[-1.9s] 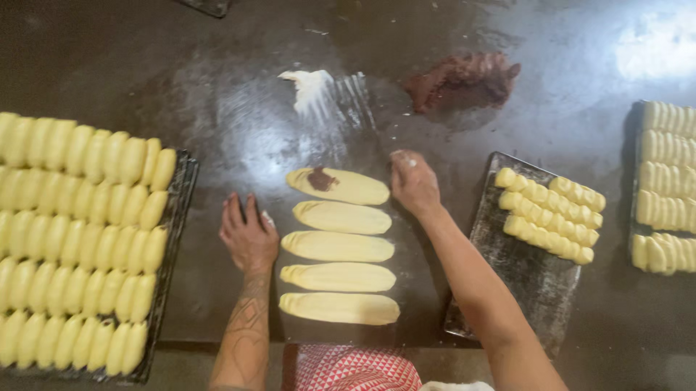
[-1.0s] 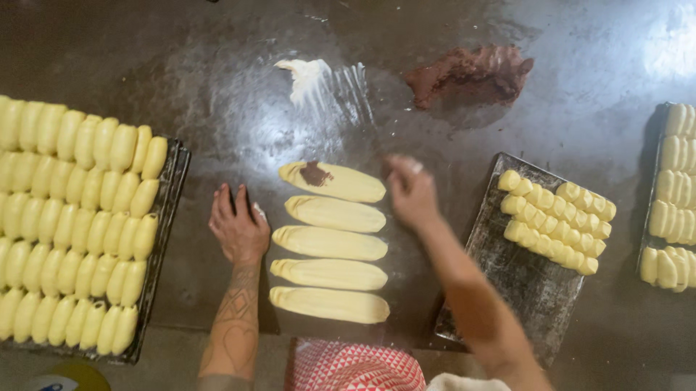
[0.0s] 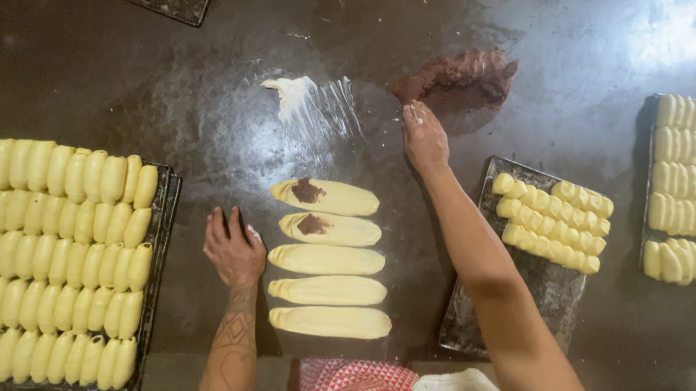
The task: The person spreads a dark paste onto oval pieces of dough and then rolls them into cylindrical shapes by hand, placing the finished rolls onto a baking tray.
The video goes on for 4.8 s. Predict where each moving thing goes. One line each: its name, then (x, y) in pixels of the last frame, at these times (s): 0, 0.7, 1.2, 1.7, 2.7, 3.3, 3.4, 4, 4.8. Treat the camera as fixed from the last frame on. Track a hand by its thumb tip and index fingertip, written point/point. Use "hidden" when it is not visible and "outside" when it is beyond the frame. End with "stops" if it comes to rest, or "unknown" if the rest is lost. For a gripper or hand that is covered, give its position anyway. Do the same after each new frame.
right hand: (407, 125)/(408, 107) (334, 269)/(317, 251) (313, 272)/(306, 250) (334, 259)/(324, 247) (416, 152)/(414, 144) (310, 310)/(298, 287) (323, 313)/(314, 289) (428, 123)/(432, 102) (398, 241)/(390, 224)

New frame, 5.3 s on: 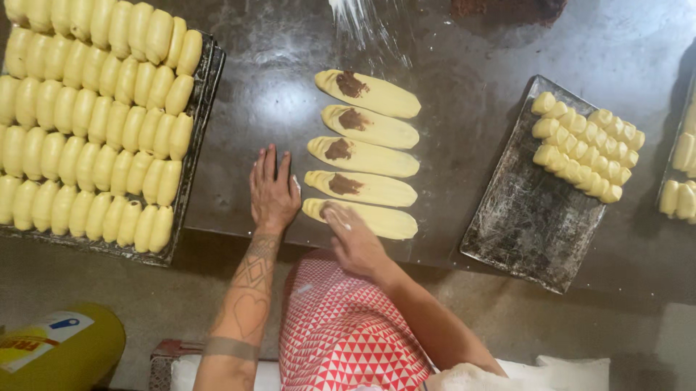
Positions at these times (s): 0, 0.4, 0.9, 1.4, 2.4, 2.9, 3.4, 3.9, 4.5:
oval dough piece: (364, 219) (352, 224) (370, 222) (372, 219) (399, 218) (418, 227) (184, 19) (181, 19) (167, 15)
oval dough piece: (361, 188) (361, 188) (361, 188) (361, 188) (361, 188) (361, 188) (361, 188) (361, 188) (380, 182)
left hand: (293, 180)/(286, 154) (293, 183)/(286, 158) (336, 207)/(310, 185) (349, 203)/(312, 189) (399, 205)/(368, 182) (413, 225)/(406, 200) (193, 36)/(175, 9) (206, 46)/(155, 9) (373, 182)/(344, 157)
right hand: (337, 240)/(326, 214) (383, 221)/(375, 217) (422, 266)/(424, 249) (499, 269)/(497, 255) (513, 260)/(512, 246) (482, 235)/(481, 221) (452, 217)/(455, 205) (439, 215)/(443, 204) (485, 227)/(484, 214)

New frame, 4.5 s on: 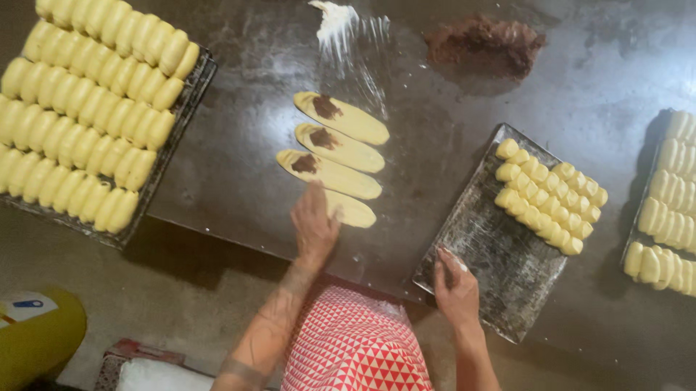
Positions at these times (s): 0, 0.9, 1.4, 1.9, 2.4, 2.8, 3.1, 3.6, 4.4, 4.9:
oval dough piece: (343, 207) (350, 210) (367, 215) (374, 224) (104, 92) (60, 51) (76, 51) (49, 32) stops
oval dough piece: (329, 174) (329, 174) (329, 174) (329, 174) (329, 174) (329, 174) (329, 174) (329, 174) (367, 189) (373, 192)
left hand: (340, 210)/(316, 183) (346, 199)/(312, 174) (368, 207)/(341, 180) (374, 234)/(370, 207) (117, 102)/(99, 86) (77, 66)/(29, 30) (90, 70)/(54, 42) (298, 157)/(265, 131) (419, 222)/(387, 190) (370, 172)/(336, 149)
right hand: (440, 264)/(442, 251) (491, 302)/(492, 288) (495, 297)/(495, 284) (458, 272)/(457, 261) (374, 222)/(377, 212) (370, 220)/(374, 210) (368, 219)/(372, 208) (407, 245)/(410, 233) (503, 289)/(503, 277) (514, 297)/(515, 285)

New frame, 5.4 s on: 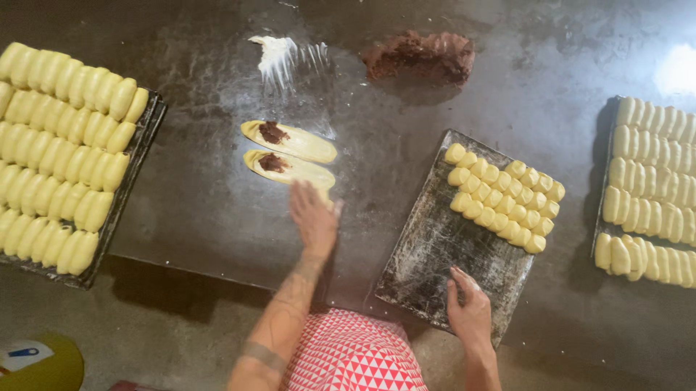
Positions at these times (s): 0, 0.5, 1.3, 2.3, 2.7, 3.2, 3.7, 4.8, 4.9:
oval dough piece: (323, 199) (280, 198) (46, 107) (22, 99) stops
oval dough piece: (289, 169) (289, 169) (289, 169) (305, 175) (324, 178) (321, 174) (349, 182) (52, 108) (57, 107)
left hand: (342, 201)/(305, 180) (292, 207)/(280, 179) (67, 120)/(12, 95) (289, 160)/(252, 139) (355, 188)/(323, 166) (321, 162)/(284, 142) (352, 193)/(339, 172) (71, 116)/(25, 92) (70, 116)/(32, 90)
right hand: (452, 281)/(453, 269) (373, 243)/(376, 231) (323, 236)/(329, 226) (437, 281)/(439, 270) (464, 293)/(466, 280) (480, 301)/(483, 289) (459, 291)/(462, 279) (310, 239)/(317, 228) (309, 240)/(317, 229)

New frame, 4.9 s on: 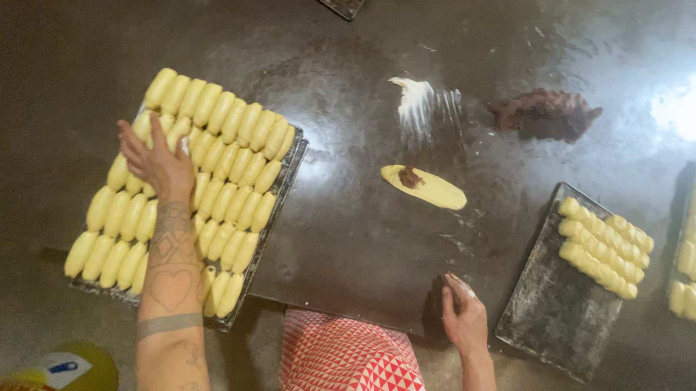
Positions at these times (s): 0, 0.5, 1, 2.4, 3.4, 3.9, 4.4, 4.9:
oval dough piece: (179, 133) (207, 143) stops
left hand: (185, 140)/(150, 112) (281, 165)/(315, 152) (396, 198)/(438, 180) (410, 379)/(406, 348) (689, 355)/(686, 312) outside (680, 367)/(684, 339) (641, 348)/(649, 332)
right hand: (448, 288)/(450, 275) (468, 303)/(470, 290) (541, 320)/(541, 307) (560, 323)/(558, 310) (577, 343)/(580, 332) (574, 344)/(577, 336) (572, 344)/(575, 333) (566, 337)/(567, 324)

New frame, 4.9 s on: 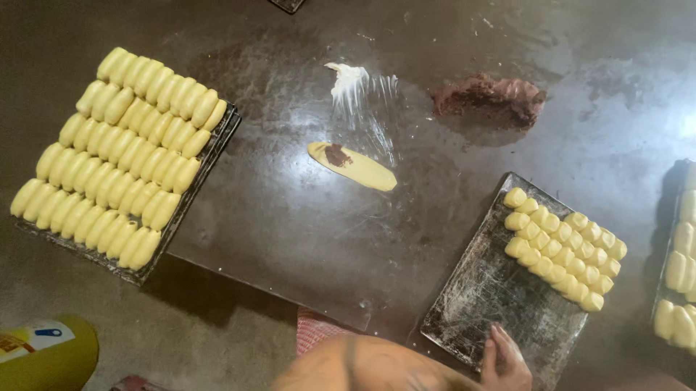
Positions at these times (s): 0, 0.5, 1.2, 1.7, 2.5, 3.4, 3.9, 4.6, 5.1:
oval dough piece: (351, 165) (351, 165) (351, 165) (351, 165) (358, 178) (397, 185) (401, 184) (372, 202) (144, 130)
left hand: (503, 320)/(516, 306) (273, 169)/(270, 161) (304, 179)/(292, 165) (309, 173)/(302, 159) (331, 158)/(312, 135) (389, 180)/(369, 156) (396, 184)/(375, 163) (371, 209)/(367, 194) (166, 141)/(152, 122)
right hand: (491, 344)/(494, 330) (475, 335)/(482, 320) (326, 180)/(344, 155) (344, 207)/(355, 181) (464, 320)/(475, 303) (507, 342)/(517, 326) (515, 339)/(523, 323) (471, 307)/(479, 293) (373, 272)/(383, 254)

